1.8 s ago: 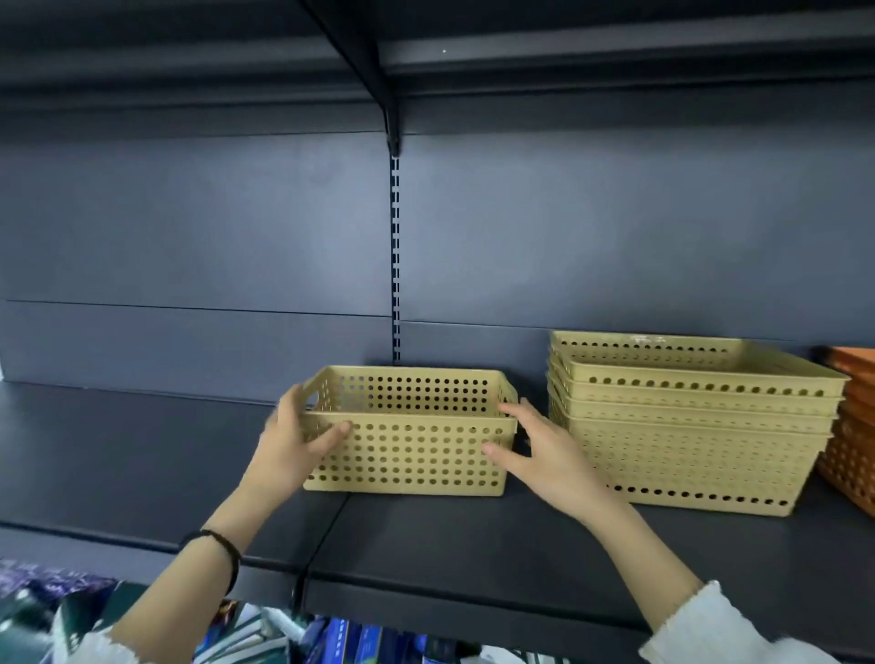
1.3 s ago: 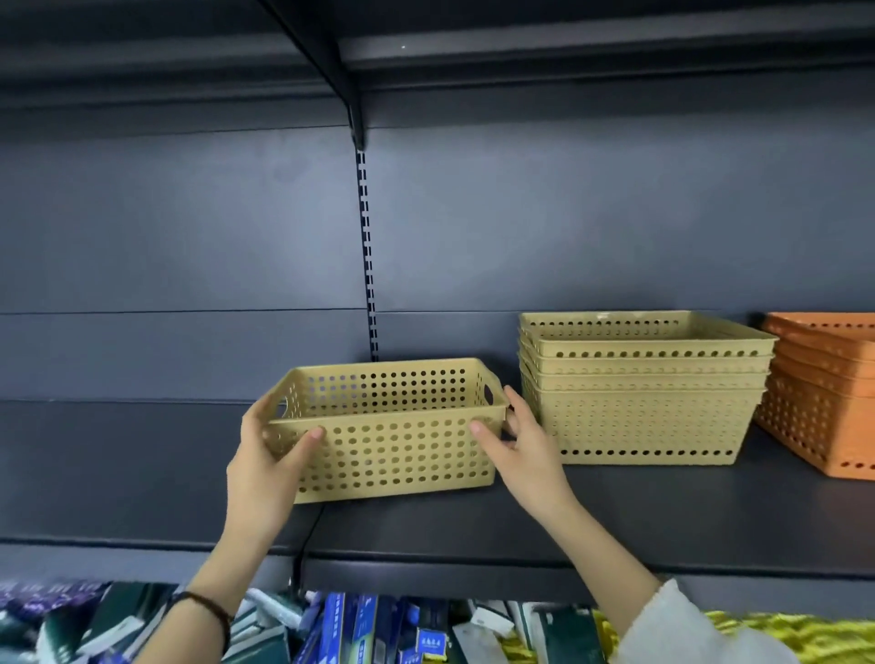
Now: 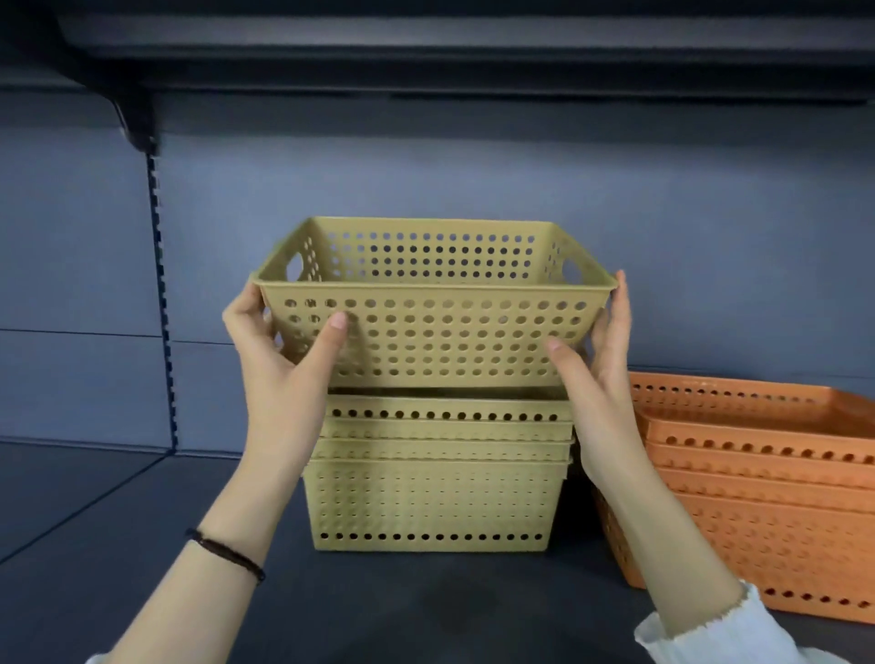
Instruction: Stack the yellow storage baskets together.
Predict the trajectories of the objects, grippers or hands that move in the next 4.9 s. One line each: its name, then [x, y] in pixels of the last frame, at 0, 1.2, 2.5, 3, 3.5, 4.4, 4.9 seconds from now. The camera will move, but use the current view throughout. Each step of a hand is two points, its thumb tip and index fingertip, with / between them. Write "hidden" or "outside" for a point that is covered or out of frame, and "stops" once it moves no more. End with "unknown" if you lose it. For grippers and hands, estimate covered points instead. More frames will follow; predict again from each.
yellow perforated basket: [435, 304] [438, 381] hidden outside outside outside outside
stack of yellow baskets: [435, 470] [441, 468] outside outside outside outside outside
left hand: [340, 316]/[278, 284] [336, 434]/[326, 402] unknown
right hand: [546, 339]/[618, 267] [572, 418]/[533, 407] outside outside outside outside outside

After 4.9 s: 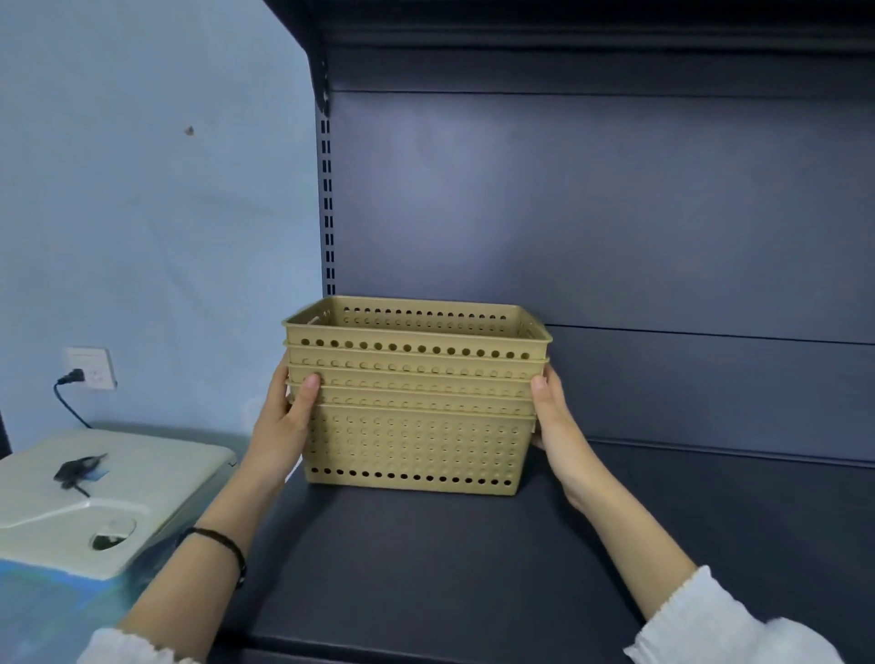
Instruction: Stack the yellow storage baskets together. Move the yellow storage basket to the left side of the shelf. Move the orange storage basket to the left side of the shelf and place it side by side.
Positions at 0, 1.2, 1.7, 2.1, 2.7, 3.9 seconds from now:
left hand: [316, 372]/[311, 353] outside outside outside outside outside
right hand: [538, 369]/[529, 347] outside outside outside outside outside

